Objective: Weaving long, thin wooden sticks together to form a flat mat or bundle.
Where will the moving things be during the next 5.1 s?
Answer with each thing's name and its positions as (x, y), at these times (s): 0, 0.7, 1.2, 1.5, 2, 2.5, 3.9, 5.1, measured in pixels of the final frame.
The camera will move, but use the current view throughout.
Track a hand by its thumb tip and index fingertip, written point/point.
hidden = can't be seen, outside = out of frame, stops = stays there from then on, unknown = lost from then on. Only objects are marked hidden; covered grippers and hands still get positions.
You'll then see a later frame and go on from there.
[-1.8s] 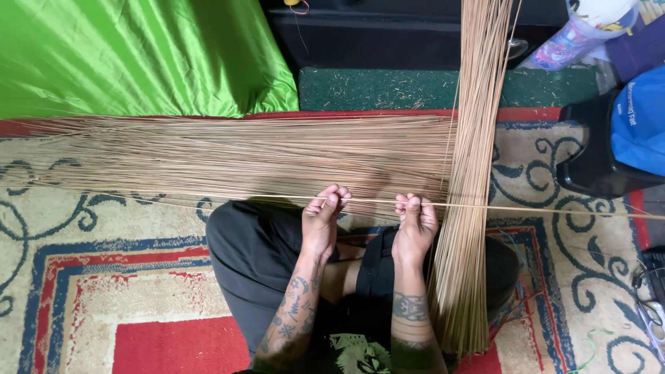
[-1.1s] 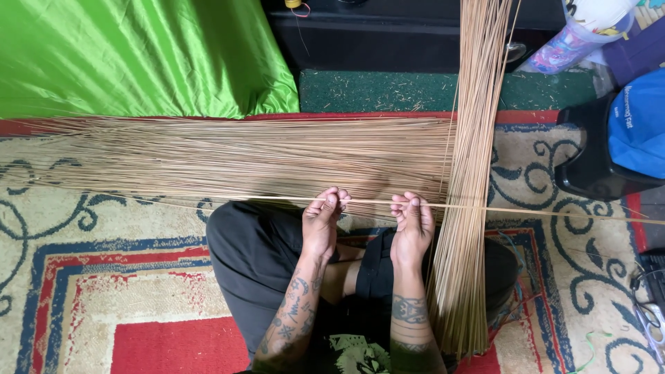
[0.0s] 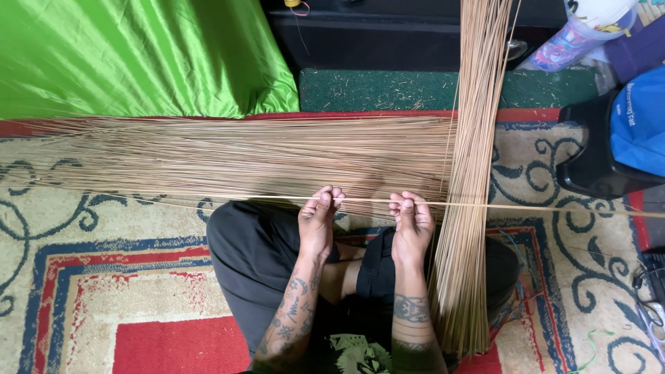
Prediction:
long thin wooden stick: (374, 201) (369, 203) (332, 198) (326, 197) (309, 196) (303, 198) (155, 201) hidden
left hand: (326, 195)/(330, 186) (325, 196)/(327, 190) (303, 189)/(305, 182) (316, 192)/(320, 184) (316, 193)/(319, 183) (325, 196)/(328, 188) (337, 207)/(339, 198) (359, 228)/(351, 218)
right hand: (408, 198)/(404, 192) (412, 200)/(409, 197) (426, 199)/(422, 197) (434, 199)/(423, 194) (417, 197)/(413, 193) (424, 201)/(421, 199) (365, 205)/(361, 208) (366, 216)/(368, 211)

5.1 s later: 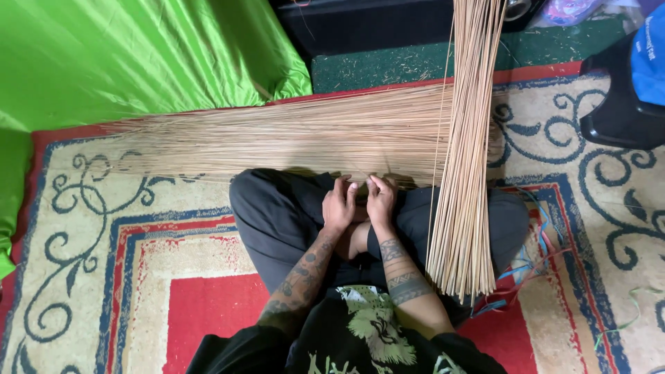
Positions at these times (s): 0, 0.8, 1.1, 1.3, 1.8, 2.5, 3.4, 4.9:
long thin wooden stick: hidden (465, 98) (448, 121) (475, 107) hidden hidden hidden hidden
long thin wooden stick: hidden hidden hidden hidden hidden hidden (328, 133) (454, 156)
left hand: (356, 185)/(350, 178) (376, 204)/(380, 203) (401, 237)/(400, 246) (407, 220)/(409, 223) (359, 175)/(362, 172) (333, 171)/(339, 164) (320, 141)/(322, 142) (347, 162)/(346, 163)
right hand: (367, 179)/(369, 175) (391, 175)/(391, 168) (427, 167)/(435, 154) (448, 177)/(458, 163) (445, 199)/(461, 188) (348, 170)/(348, 169) (350, 162)/(352, 161) (375, 157)/(370, 155)

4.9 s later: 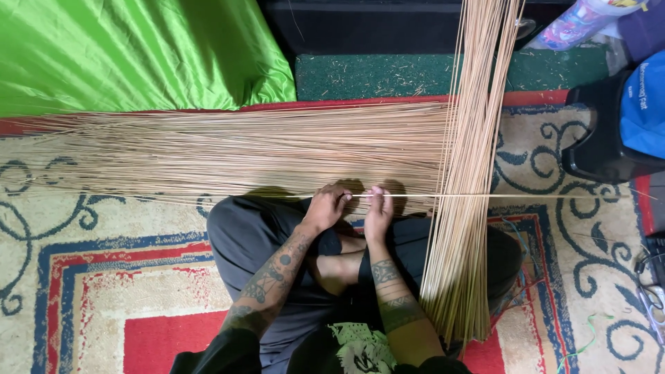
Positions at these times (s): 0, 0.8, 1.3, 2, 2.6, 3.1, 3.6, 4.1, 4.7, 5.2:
long thin wooden stick: (468, 195) (471, 207) (476, 206) (471, 209) (465, 204) (460, 211) (455, 212) (450, 212) (455, 203) (455, 210)
left hand: (352, 197)/(349, 196) (346, 195)/(343, 194) (343, 191)/(335, 187) (280, 169)/(280, 163) (301, 172)/(302, 171) (333, 185)/(334, 179) (334, 183)/(338, 180) (337, 184)/(344, 181) (319, 183)/(323, 179) (343, 188)/(346, 194)
right hand: (379, 189)/(373, 186) (378, 193)/(371, 188) (371, 192)/(368, 188) (384, 193)/(378, 190) (380, 193)/(371, 192) (370, 192)/(362, 190) (373, 194)/(364, 191) (363, 195)/(362, 195) (377, 194)/(372, 189) (352, 201)/(352, 189)

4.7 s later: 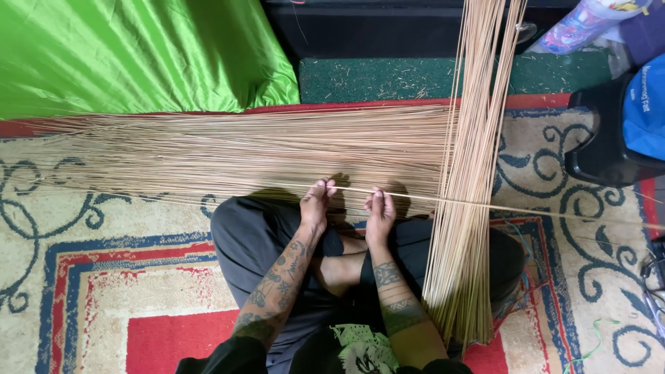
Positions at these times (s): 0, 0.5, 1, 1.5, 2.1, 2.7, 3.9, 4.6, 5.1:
long thin wooden stick: (457, 203) (456, 210) (456, 211) (456, 204) (455, 199) (456, 210) (456, 211) (456, 214) (458, 220)
left hand: (321, 181)/(325, 177) (345, 187)/(348, 193) (333, 183)/(338, 179) (334, 182)/(337, 179) (337, 188)/(340, 182) (330, 183)/(332, 178) (305, 176)/(310, 171) (303, 176)/(307, 173) (311, 174)/(314, 169)
right hand: (379, 193)/(374, 188) (353, 200)/(354, 188) (367, 194)/(366, 190) (367, 195)/(366, 190) (377, 190)/(377, 186) (367, 192)/(366, 187) (380, 191)/(375, 186) (374, 192)/(368, 186) (363, 192)/(358, 188)

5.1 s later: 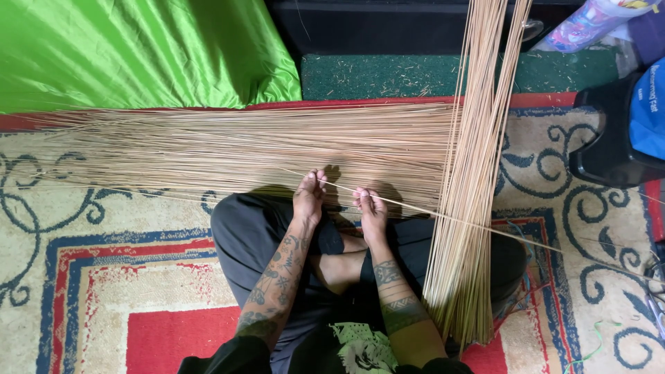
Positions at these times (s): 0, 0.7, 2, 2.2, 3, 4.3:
long thin wooden stick: (459, 220) (455, 232) (442, 222) (447, 223) (442, 208) (442, 197)
left hand: (312, 173)/(315, 169) (331, 177)/(332, 178) (323, 175)/(325, 176) (325, 176)/(327, 177) (281, 174)/(283, 169) (298, 185)/(306, 178)
right hand: (364, 192)/(359, 187) (361, 194)/(358, 187) (361, 193)/(357, 186) (361, 193)/(358, 186) (396, 190)/(392, 181) (430, 191)/(422, 182)

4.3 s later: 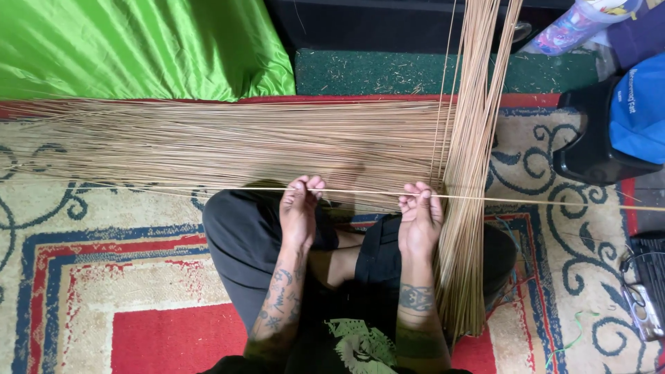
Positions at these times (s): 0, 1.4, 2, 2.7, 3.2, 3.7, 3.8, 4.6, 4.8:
long thin wooden stick: (442, 196) (190, 163) (507, 128) (481, 141) hidden hidden hidden hidden hidden
long thin wooden stick: hidden hidden hidden hidden hidden hidden hidden (229, 180) (264, 185)
left hand: (298, 183)/(306, 176) (290, 183)/(290, 170) (505, 175)/(507, 147) (409, 182)/(406, 172) (327, 177)/(328, 158) (324, 169)/(324, 169) (325, 170)/(323, 170) (340, 168)/(337, 166) (357, 185)/(357, 180)
right hand: (430, 191)/(421, 182) (429, 223)/(436, 224) (453, 268)/(444, 253) (455, 253)/(472, 241) (342, 175)/(341, 172) (342, 186)/(343, 185) (342, 185)/(343, 185) (347, 177)/(348, 169) (360, 180)/(356, 170)

